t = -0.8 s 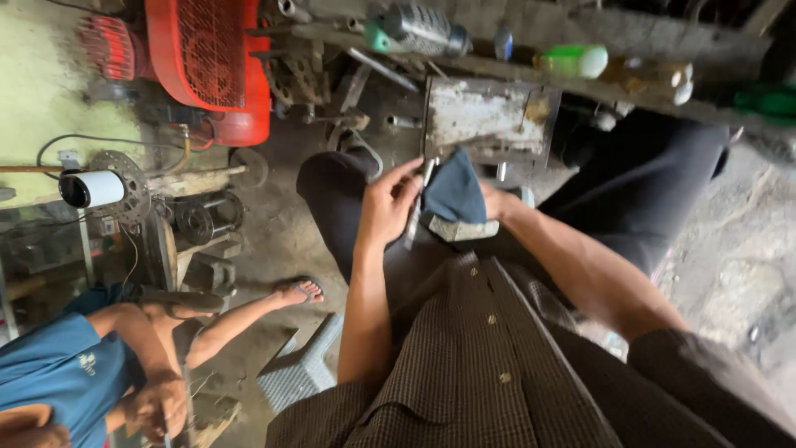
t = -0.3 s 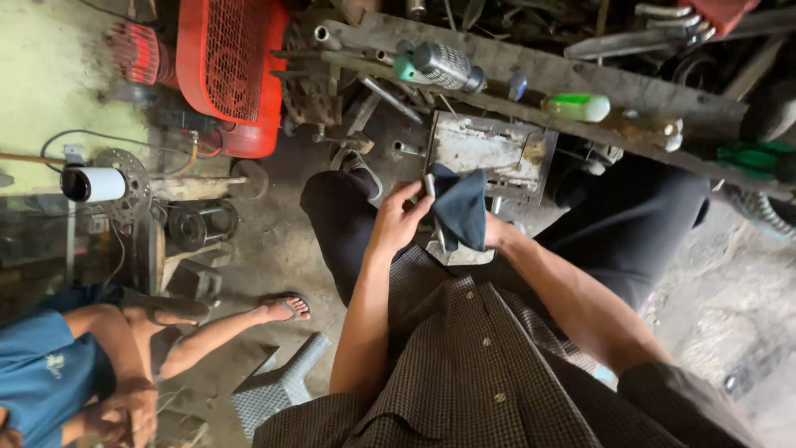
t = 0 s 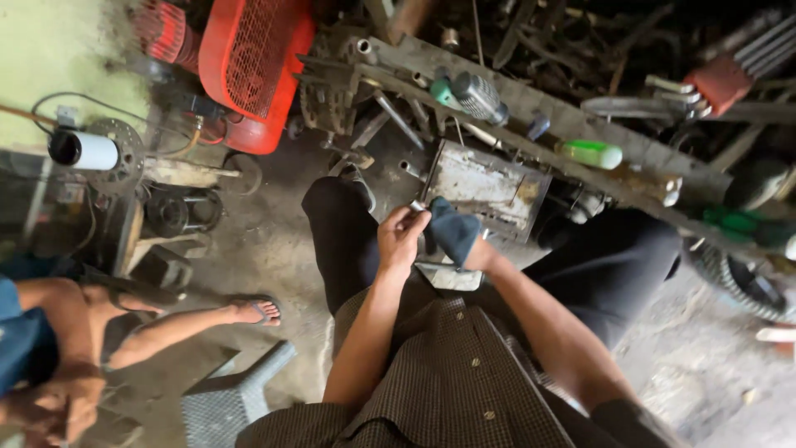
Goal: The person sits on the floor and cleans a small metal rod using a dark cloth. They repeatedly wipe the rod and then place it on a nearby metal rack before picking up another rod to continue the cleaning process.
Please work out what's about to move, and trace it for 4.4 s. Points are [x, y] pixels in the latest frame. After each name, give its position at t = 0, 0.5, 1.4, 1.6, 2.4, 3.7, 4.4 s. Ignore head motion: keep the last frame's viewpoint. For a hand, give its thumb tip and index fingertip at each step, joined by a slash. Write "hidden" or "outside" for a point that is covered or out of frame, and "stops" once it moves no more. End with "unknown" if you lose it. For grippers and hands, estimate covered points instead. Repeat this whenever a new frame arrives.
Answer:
dark blue cloth: [453, 230] [444, 228] [480, 217] [482, 214] [479, 220] [474, 224] [460, 224]
small hollow metal rod: [417, 209] [402, 207] [358, 74] [363, 74] [392, 50] [373, 38] [357, 68]
left hand: [429, 216]/[426, 210] [393, 201]/[392, 198] [370, 77]/[353, 65] [374, 77]/[358, 65] [400, 59]/[386, 35] [391, 43]/[376, 23] [365, 67]/[354, 51]
right hand: [437, 243]/[439, 239] [444, 227]/[443, 229] [471, 202]/[460, 219] [471, 199]/[465, 215] [471, 201]/[461, 221] [467, 205]/[459, 226] [456, 202]/[447, 230]

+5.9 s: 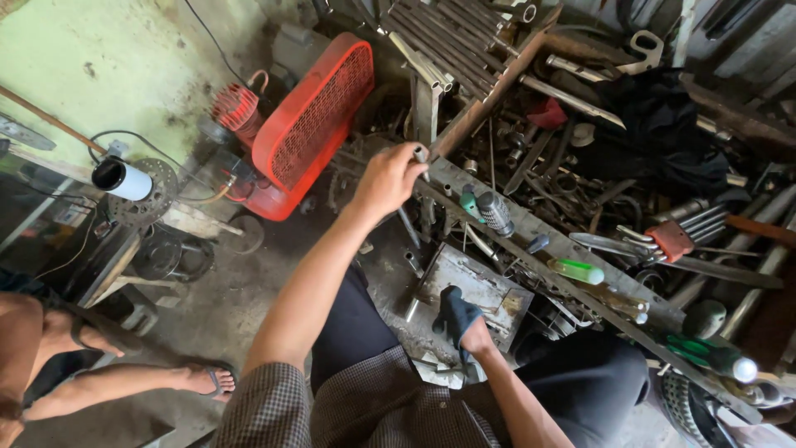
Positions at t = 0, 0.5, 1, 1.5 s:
small hollow metal rod: hidden [439, 169] [439, 169] [420, 160]
left hand: [427, 165]/[421, 155] [440, 176]/[434, 161] [433, 185]/[429, 152] [425, 163]/[421, 151]

